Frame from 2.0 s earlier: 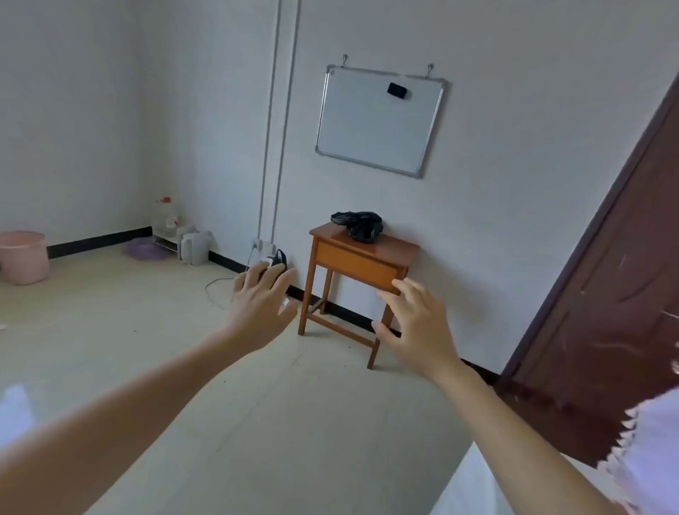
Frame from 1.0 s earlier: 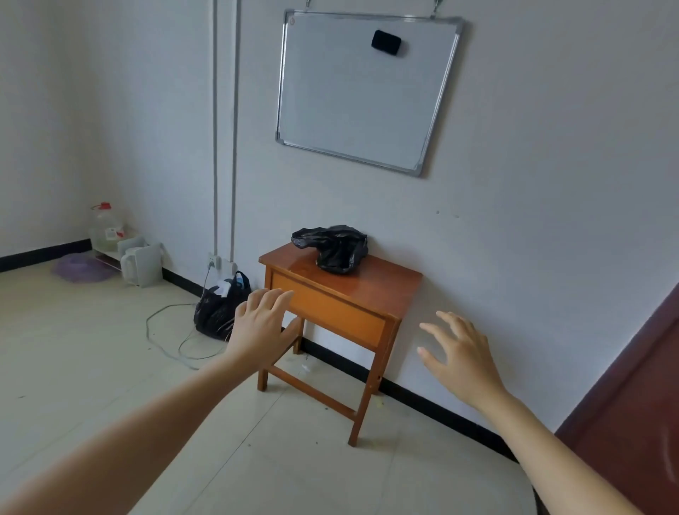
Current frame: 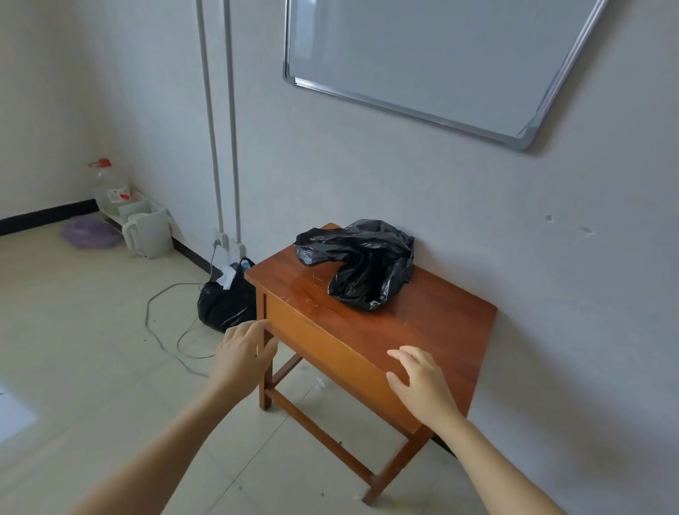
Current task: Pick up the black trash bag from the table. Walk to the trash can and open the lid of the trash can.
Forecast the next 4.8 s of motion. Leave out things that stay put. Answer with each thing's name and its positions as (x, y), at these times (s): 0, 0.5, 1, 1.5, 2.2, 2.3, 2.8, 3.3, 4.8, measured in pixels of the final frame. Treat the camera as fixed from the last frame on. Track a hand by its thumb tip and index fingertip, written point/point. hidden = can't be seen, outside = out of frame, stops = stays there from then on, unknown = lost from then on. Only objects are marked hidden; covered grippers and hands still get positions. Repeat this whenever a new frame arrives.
black plastic trash bag: (363, 262) (363, 262) (363, 262) (354, 272) (322, 288) (299, 289) (76, 371) outside outside
left hand: (272, 335)/(267, 318) (331, 303)/(323, 293) (335, 254)/(325, 241) (351, 258)/(340, 264) (302, 288)/(288, 269) (276, 290)/(260, 271) (30, 388)/outside outside outside
right hand: (388, 369)/(386, 347) (417, 319)/(414, 310) (411, 274)/(414, 266) (387, 273)/(396, 280) (344, 290)/(343, 278) (322, 287)/(320, 275) (121, 340)/(109, 325) outside outside

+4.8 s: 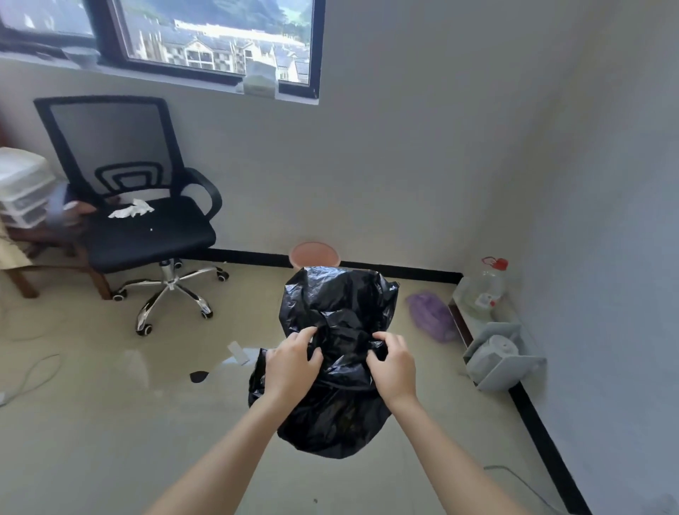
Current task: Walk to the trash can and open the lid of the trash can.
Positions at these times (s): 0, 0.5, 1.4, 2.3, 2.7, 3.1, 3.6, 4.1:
black plastic trash bag: (334, 359) (303, 268) (317, 228) (323, 306) (317, 300) stops
left hand: (316, 344)/(312, 321) (285, 274)/(281, 263) (305, 237)/(306, 234) (319, 308)/(320, 306) (308, 288)/(306, 286) (305, 271)/(304, 271) (304, 278)/(305, 280) (305, 278)/(304, 280)
right hand: (369, 351)/(370, 336) (327, 277)/(324, 268) (335, 248)/(333, 242) (337, 319)/(341, 317) (336, 307)/(339, 304) (319, 279)/(315, 268) (320, 283)/(317, 278) (320, 264)/(317, 260)

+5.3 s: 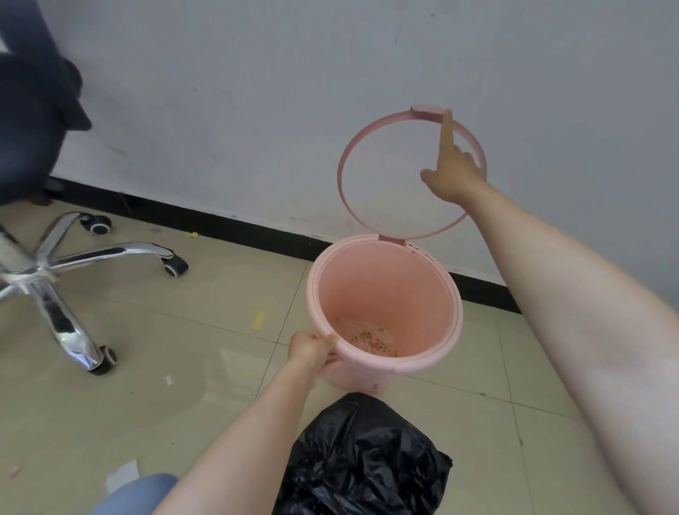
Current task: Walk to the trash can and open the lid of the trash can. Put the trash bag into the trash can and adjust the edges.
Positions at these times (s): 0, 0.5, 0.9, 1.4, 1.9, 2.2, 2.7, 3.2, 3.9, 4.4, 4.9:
black plastic trash bag: (363, 465) (363, 465) (363, 465) (363, 465) (365, 501) (406, 512) (591, 448) (637, 367) (370, 420) (368, 367) (366, 380)
left hand: (335, 337)/(334, 343) (334, 339)/(334, 346) (335, 338)/(335, 345) (320, 430)/(308, 417) (349, 490)/(320, 456) (373, 503)/(371, 478) (510, 412)/(510, 378) (518, 331)/(528, 289) (397, 311)/(401, 312) (393, 397)/(385, 387) (338, 320)/(332, 284)
right hand: (426, 171)/(447, 114) (441, 214)/(446, 175) (440, 312)/(442, 273) (417, 454)/(433, 427) (374, 509)/(396, 478) (433, 508)/(426, 492) (598, 444)/(590, 426) (631, 360)/(626, 344) (484, 354)/(473, 327) (419, 348)/(452, 319) (441, 369)/(413, 335)

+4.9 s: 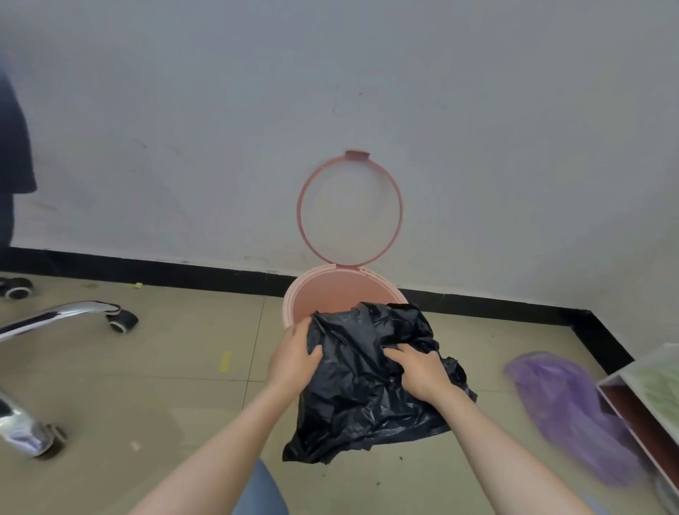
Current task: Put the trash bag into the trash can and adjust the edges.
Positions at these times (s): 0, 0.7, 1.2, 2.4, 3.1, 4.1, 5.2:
black plastic trash bag: (366, 380) (408, 347) (416, 335) (395, 321) (388, 324) (403, 309) (402, 325)
left hand: (320, 342)/(309, 312) (349, 318)/(321, 298) (312, 340)/(318, 339) (339, 310)/(340, 317) (319, 356)/(342, 339) (330, 301)/(319, 320) (402, 320)/(387, 294)
right hand: (408, 368)/(381, 345) (376, 349)/(372, 343) (391, 323)/(383, 308) (404, 348)/(382, 321) (405, 402)/(392, 351) (420, 294)/(411, 294) (470, 358)/(460, 343)

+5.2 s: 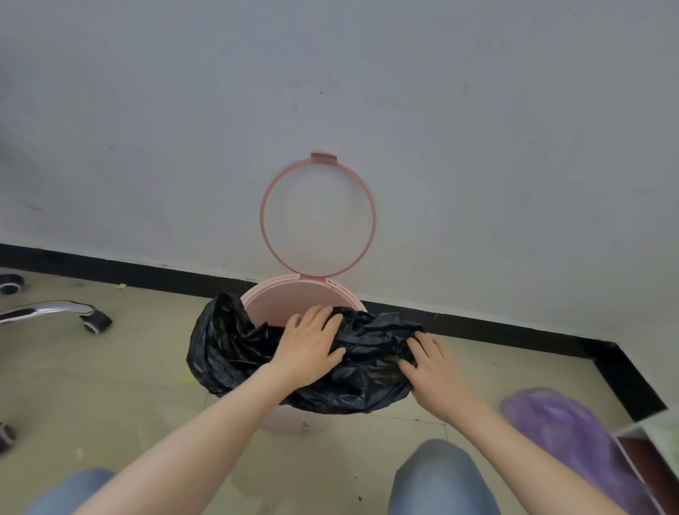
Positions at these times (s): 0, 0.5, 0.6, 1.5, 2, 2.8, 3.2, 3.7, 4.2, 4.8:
black plastic trash bag: (308, 359) (309, 363) (302, 371) (301, 360) (305, 359) (308, 359) (307, 354) (305, 351) (305, 331) (300, 359)
left hand: (345, 347)/(337, 315) (335, 370)/(358, 363) (327, 368)/(353, 351) (292, 362)/(281, 330) (246, 319)/(209, 287) (283, 398)/(286, 349) (264, 399)/(270, 351) (254, 471)/(262, 420) (267, 347)/(272, 349) (234, 437)/(217, 436)
right hand: (430, 397)/(418, 378) (376, 346)/(355, 317) (374, 364)/(355, 348) (393, 334)/(392, 295) (370, 372)/(382, 368) (366, 371)/(359, 352) (334, 374)/(330, 343) (334, 405)/(339, 382) (355, 347)/(356, 334) (361, 425)/(344, 412)

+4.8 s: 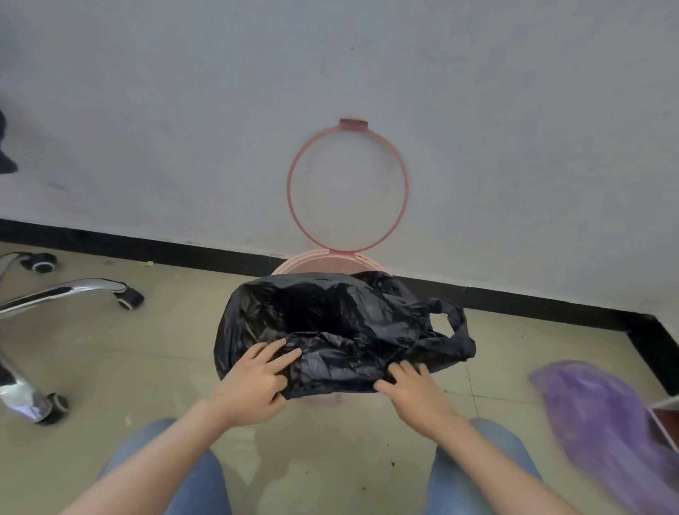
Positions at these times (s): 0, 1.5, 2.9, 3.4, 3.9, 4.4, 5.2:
black plastic trash bag: (337, 334) (326, 337) (322, 337) (329, 328) (329, 323) (326, 328) (332, 332)
left hand: (279, 409)/(263, 409) (287, 325)/(268, 293) (319, 321)/(330, 308) (331, 284)/(339, 268) (376, 289)/(385, 259) (397, 354)/(389, 336) (393, 380)/(389, 359)
right hand: (400, 398)/(383, 386) (364, 322)/(363, 306) (362, 290)/(354, 310) (384, 264)/(374, 277) (394, 295)/(398, 305) (409, 314)/(399, 315) (412, 314)/(409, 309)

